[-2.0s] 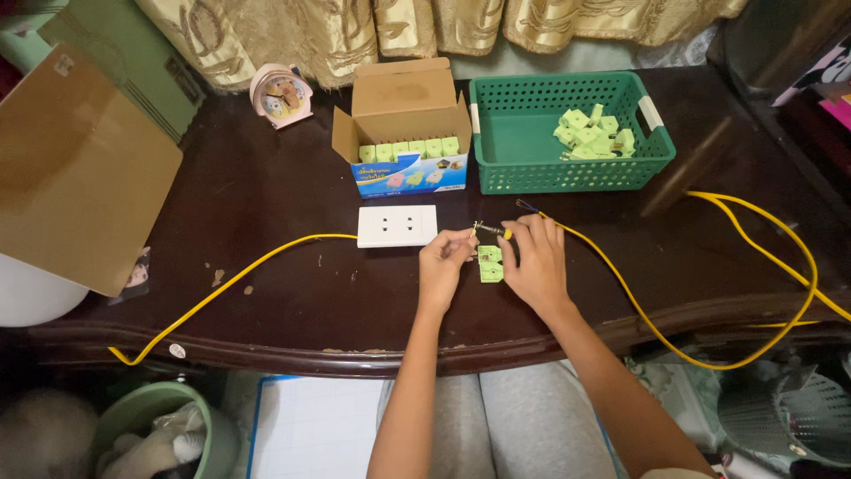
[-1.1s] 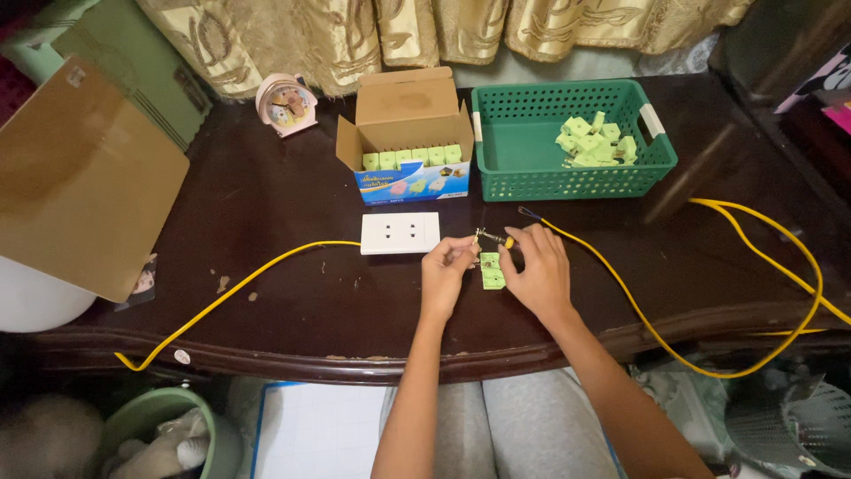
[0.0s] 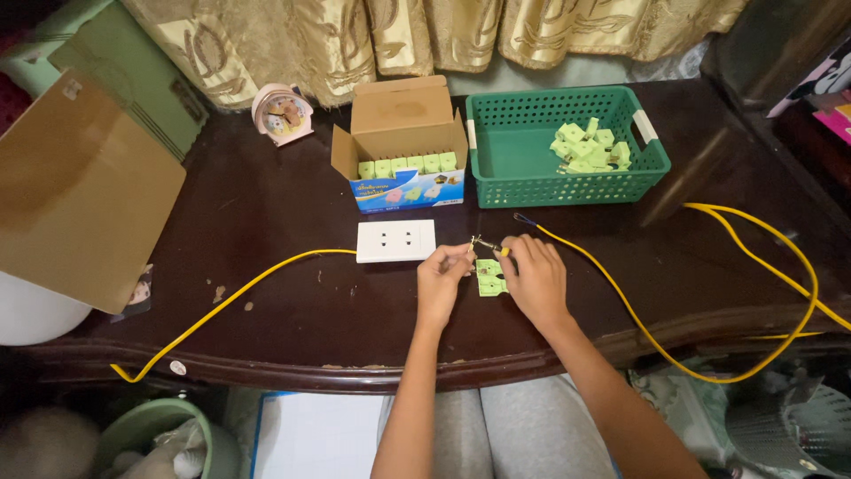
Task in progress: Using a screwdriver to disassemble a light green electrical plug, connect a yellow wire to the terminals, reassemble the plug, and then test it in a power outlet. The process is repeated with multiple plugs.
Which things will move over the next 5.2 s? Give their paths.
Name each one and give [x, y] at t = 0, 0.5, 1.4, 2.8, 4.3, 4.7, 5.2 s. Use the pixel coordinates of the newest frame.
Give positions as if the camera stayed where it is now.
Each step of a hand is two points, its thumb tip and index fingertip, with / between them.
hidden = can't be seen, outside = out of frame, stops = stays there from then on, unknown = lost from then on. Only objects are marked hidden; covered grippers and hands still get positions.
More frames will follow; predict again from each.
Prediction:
brass plug prong: [476, 271] [476, 271] hidden [462, 250] stops
left hand: [472, 259]/[470, 247] [457, 257]/[460, 248] [472, 270]/[468, 275] [459, 255]/[458, 245] [467, 260]/[465, 251] stops

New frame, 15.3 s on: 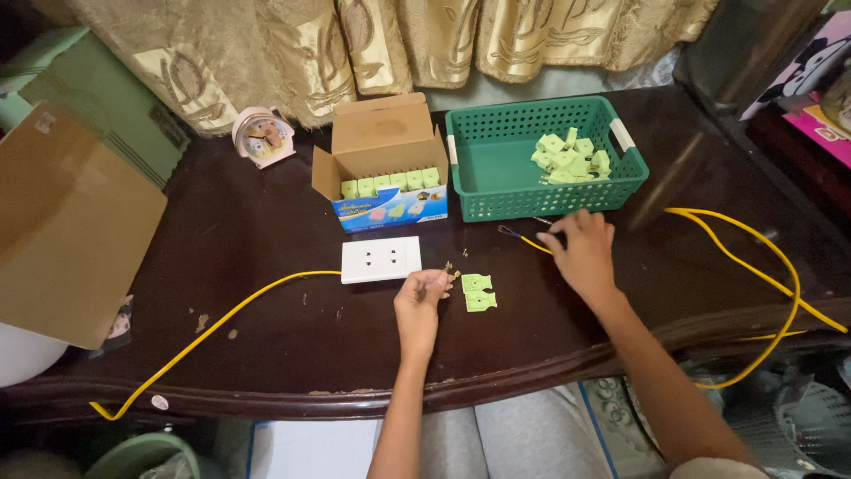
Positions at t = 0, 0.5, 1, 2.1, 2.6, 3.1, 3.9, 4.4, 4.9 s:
yellow cable with stripped ends: [722, 385] [709, 388] [698, 378] [701, 388] [699, 386] [700, 385] [703, 388] stops
brass plug prong: [447, 269] [434, 281] hidden hidden [451, 272] [455, 274] [457, 275] [463, 278] [464, 278]
left hand: [443, 276]/[446, 273] [454, 278]/[448, 264] [455, 281]/[446, 260] [447, 279]/[444, 283] [443, 277]/[440, 271] [452, 274]/[449, 261] [449, 275]/[456, 270] [456, 277]/[462, 283] [459, 285]/[463, 285]
right hand: [540, 237]/[554, 232] [519, 252]/[525, 251] [488, 278]/[496, 276] [499, 277]/[509, 278] [498, 279]/[507, 280] [493, 285]/[501, 283] [498, 281]/[504, 281] [504, 284]/[513, 284] [501, 286]/[511, 286]

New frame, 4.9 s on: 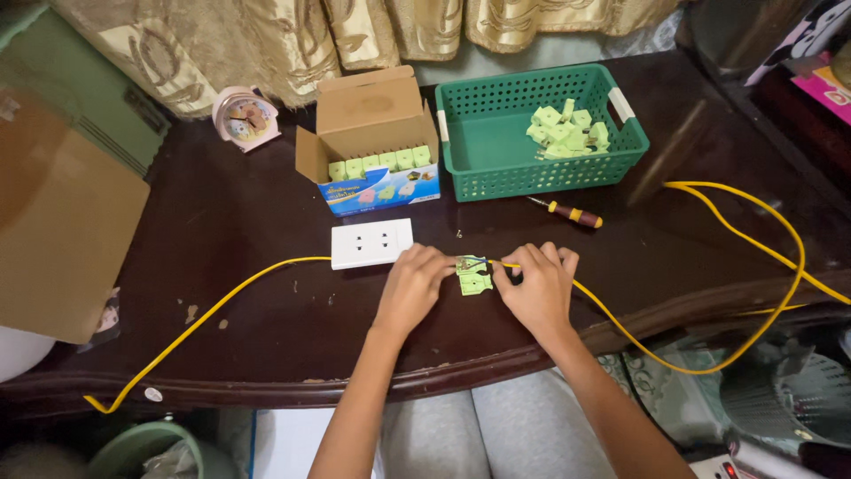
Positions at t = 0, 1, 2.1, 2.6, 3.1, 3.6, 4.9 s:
yellow cable with stripped ends: [702, 373] [702, 369] [704, 370] [705, 370] [706, 372] [708, 371] [719, 353]
light green plug casing half: [471, 265] [471, 265] [468, 266] [473, 266] [475, 266] [474, 266] [473, 245]
light green plug casing half: [475, 283] [475, 287] [467, 262] [473, 262] [475, 262] [474, 263] [472, 241]
left hand: [453, 268]/[457, 268] [475, 301]/[468, 289] [466, 274]/[464, 253] [469, 274]/[468, 263] [467, 272]/[465, 269] [464, 269]/[471, 259] [472, 243]/[462, 242]
right hand: [496, 268]/[506, 268] [498, 267]/[505, 269] [497, 268]/[505, 270] [496, 269]/[506, 271] [490, 276]/[479, 261] [476, 274]/[475, 263] [482, 247]/[476, 236]

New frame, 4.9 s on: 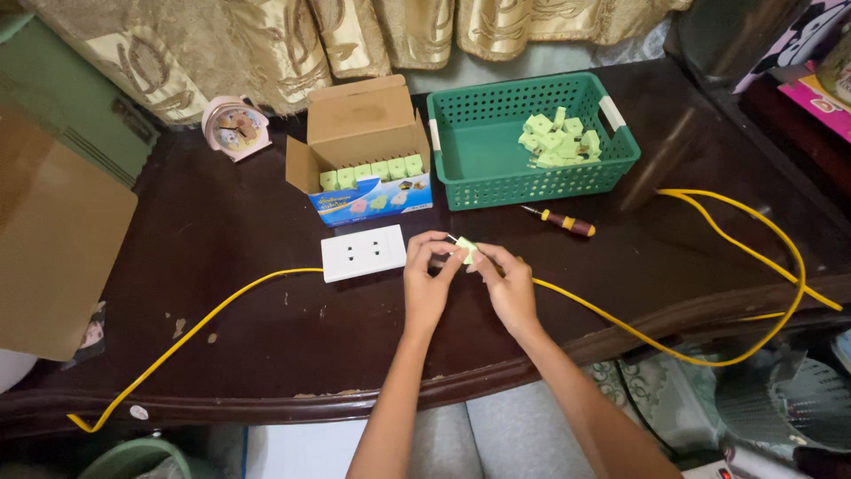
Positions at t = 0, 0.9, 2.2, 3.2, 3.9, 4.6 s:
yellow and maroon screwdriver: [558, 220] [558, 220] [558, 220] [558, 220] [552, 222] [480, 266]
yellow cable with stripped ends: [713, 363] [714, 359] [675, 352] [672, 369] stops
light green plug casing half: [467, 254] [460, 256] [431, 243] [439, 248] stops
light green plug casing half: [465, 250] [458, 252] [429, 240] [437, 245] stops
left hand: [465, 252]/[456, 251] [466, 259]/[455, 234] [435, 251]/[429, 240] [435, 252]/[440, 247] stops
right hand: [476, 256]/[469, 245] [473, 257]/[468, 250] [469, 247]/[470, 241] [445, 247]/[443, 248] [552, 228]/[562, 219] [469, 274]/[480, 263]

